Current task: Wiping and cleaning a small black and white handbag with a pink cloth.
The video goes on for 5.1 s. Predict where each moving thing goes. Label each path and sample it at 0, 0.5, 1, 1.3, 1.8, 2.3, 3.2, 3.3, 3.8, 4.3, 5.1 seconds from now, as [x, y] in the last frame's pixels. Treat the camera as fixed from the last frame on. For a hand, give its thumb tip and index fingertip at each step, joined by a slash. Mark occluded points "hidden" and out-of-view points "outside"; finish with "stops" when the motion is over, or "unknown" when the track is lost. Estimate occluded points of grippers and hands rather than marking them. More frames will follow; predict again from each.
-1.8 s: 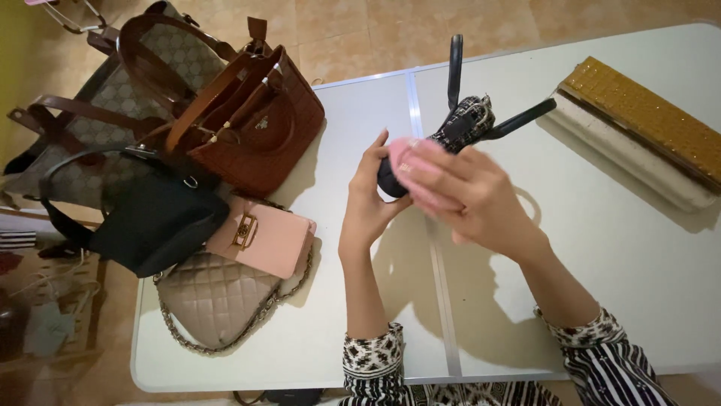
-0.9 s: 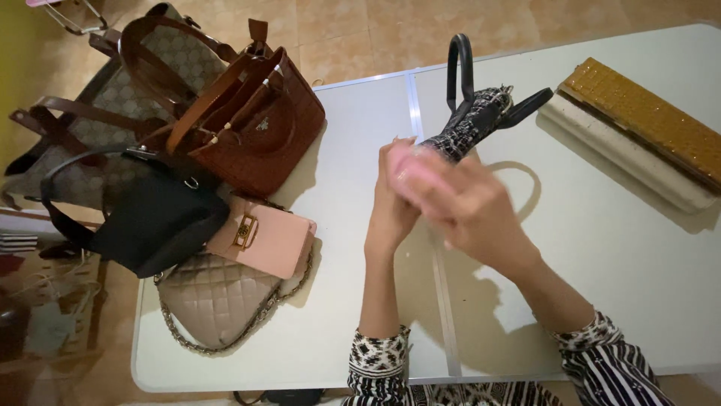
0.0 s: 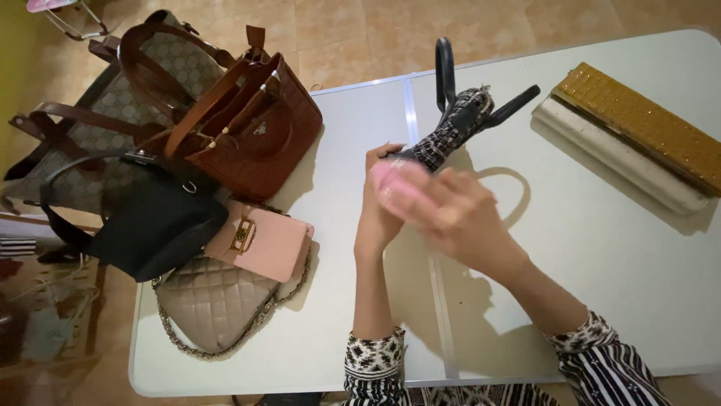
small black and white tweed handbag: [442, 140] [430, 136] [398, 141] [410, 157] [426, 169] [427, 170] [424, 162] [429, 165] [420, 167] [437, 172] [432, 186]
pink cloth: [402, 187] [425, 164] [533, 132] [533, 151] [523, 195] [514, 197] [530, 147] [553, 131] [499, 134] [599, 82] [437, 148]
left hand: [424, 187]/[392, 150] [421, 183]/[387, 147] [413, 183]/[391, 148] [448, 206]/[424, 161] [393, 165]/[373, 147] [369, 143]/[358, 143] [387, 155]/[371, 143] [398, 165]/[376, 146] [398, 171]/[377, 154] [415, 188]/[397, 154] [414, 188]/[404, 159]
right hand: [421, 211]/[388, 190] [434, 186]/[410, 163] [562, 94]/[544, 82] [544, 104]/[536, 91] [498, 162]/[494, 159] [481, 172]/[493, 170] [528, 163]/[529, 109] [550, 128]/[551, 98] [525, 104]/[531, 104] [627, 96]/[628, 102] [426, 157]/[438, 108]

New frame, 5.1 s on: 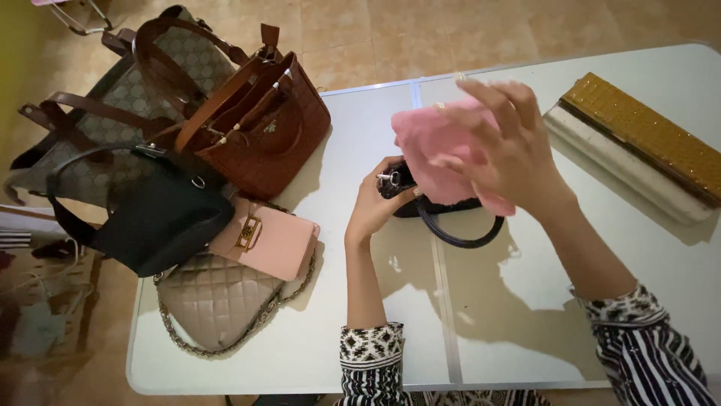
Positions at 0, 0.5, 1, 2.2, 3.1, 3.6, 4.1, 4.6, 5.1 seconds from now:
pink cloth: [447, 152] [470, 152] [467, 137] [472, 143] [464, 162] [472, 145] [472, 158] [458, 152] [458, 161]
right hand: [436, 160]/[450, 112] [465, 121]/[467, 96] [397, 158]/[415, 146] [407, 148]/[412, 147] [449, 101]/[439, 123] [408, 151]/[412, 146] [458, 115]/[462, 124] [404, 128]/[426, 126] [419, 129]/[440, 122]

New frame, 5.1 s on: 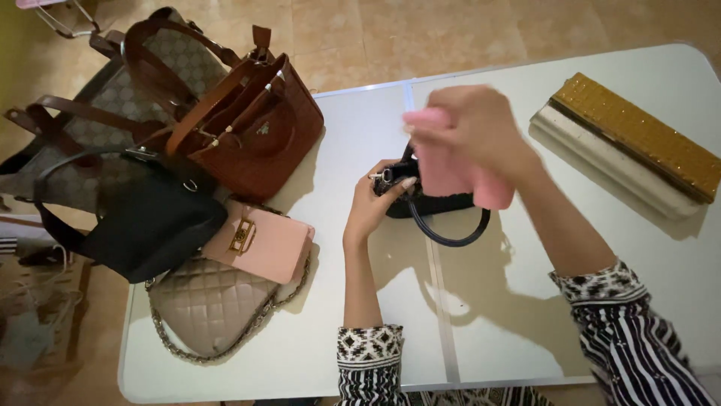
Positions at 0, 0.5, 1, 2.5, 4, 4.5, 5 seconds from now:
pink cloth: [453, 161] [464, 160] [466, 138] [447, 167] [464, 160] [437, 167] [446, 162]
right hand: [414, 131]/[435, 123] [448, 106]/[440, 120] [418, 171]/[413, 160] [409, 138]/[434, 127] [468, 121]/[457, 104] [405, 141]/[409, 130] [425, 122]/[428, 118]

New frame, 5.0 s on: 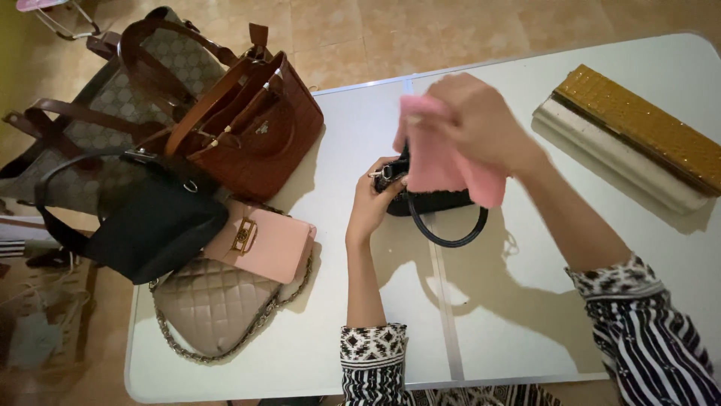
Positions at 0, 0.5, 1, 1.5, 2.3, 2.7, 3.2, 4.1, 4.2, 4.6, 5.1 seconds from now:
small black and white tweed handbag: [433, 189] [431, 187] [440, 185] [436, 186] [423, 136] [432, 129] [451, 137] [459, 171] [455, 174] [448, 166] [449, 179]
pink cloth: [446, 157] [462, 155] [458, 148] [458, 147] [547, 122] [484, 147] [499, 134] [488, 114] [501, 100] [505, 67] [445, 141]
left hand: [405, 182]/[404, 164] [407, 180]/[404, 167] [400, 186]/[401, 169] [406, 179]/[405, 160] [396, 156]/[375, 149] [438, 174]/[417, 127] [466, 188]/[421, 139] [430, 170]/[415, 150] [419, 165]/[410, 152] [414, 158]/[400, 133] [415, 171]/[402, 150]
right hand: [424, 116]/[428, 112] [453, 114]/[443, 104] [405, 152]/[408, 152] [437, 99]/[444, 95] [601, 66]/[583, 98] [530, 94]/[502, 96] [496, 121]/[509, 122] [503, 114]/[505, 114] [534, 85]/[518, 105] [536, 73]/[513, 69] [431, 100]/[446, 92]

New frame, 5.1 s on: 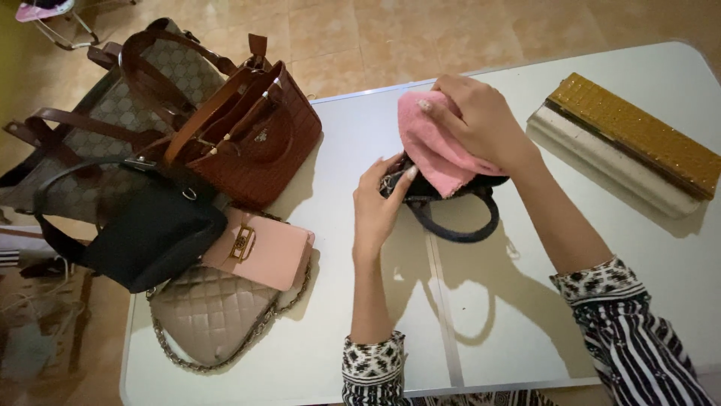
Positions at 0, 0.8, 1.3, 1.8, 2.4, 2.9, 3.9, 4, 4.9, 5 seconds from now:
pink cloth: [439, 144] [425, 151] [470, 149] [445, 133] [458, 139] [417, 150] [411, 146] [426, 126] [413, 147] [431, 124]
left hand: [410, 174]/[397, 154] [405, 169]/[399, 167] [408, 160]/[402, 164] [410, 172]/[406, 180] [400, 168]/[392, 174] [403, 176]/[403, 171] [398, 173]/[395, 169] [397, 174]/[395, 178] [397, 170]/[394, 162] [398, 171]/[394, 180]
right hand: [425, 104]/[440, 96] [401, 132]/[426, 127] [486, 131]/[471, 124] [392, 154]/[408, 151] [471, 100]/[471, 108] [392, 135]/[414, 113] [373, 145]/[398, 134] [375, 162]/[390, 147] [389, 136]/[396, 114] [387, 161]/[392, 147]

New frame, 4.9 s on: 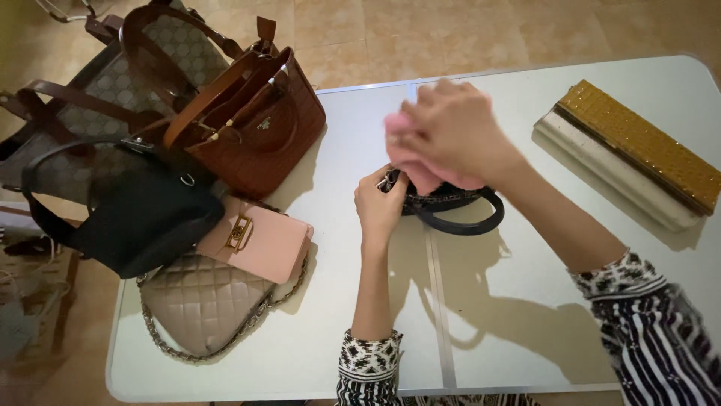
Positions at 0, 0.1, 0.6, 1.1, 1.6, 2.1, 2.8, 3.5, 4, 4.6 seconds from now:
pink cloth: [424, 149] [443, 127] [466, 150] [433, 139] [465, 150] [432, 149] [464, 154] [439, 155] [454, 149] [455, 149]
left hand: [404, 171]/[401, 162] [404, 172]/[399, 180] [414, 163]/[406, 164] [407, 172]/[400, 183] [415, 162]/[405, 160] [408, 175]/[403, 166] [417, 165]/[410, 162] stops
right hand: [401, 136]/[409, 115] [395, 161]/[402, 147] [476, 134]/[463, 115] [390, 159]/[401, 140] [473, 130]/[458, 111] [402, 160]/[406, 138] [473, 130]/[464, 115] [419, 124]/[415, 112] [456, 110]/[454, 108] [454, 102]/[452, 106]

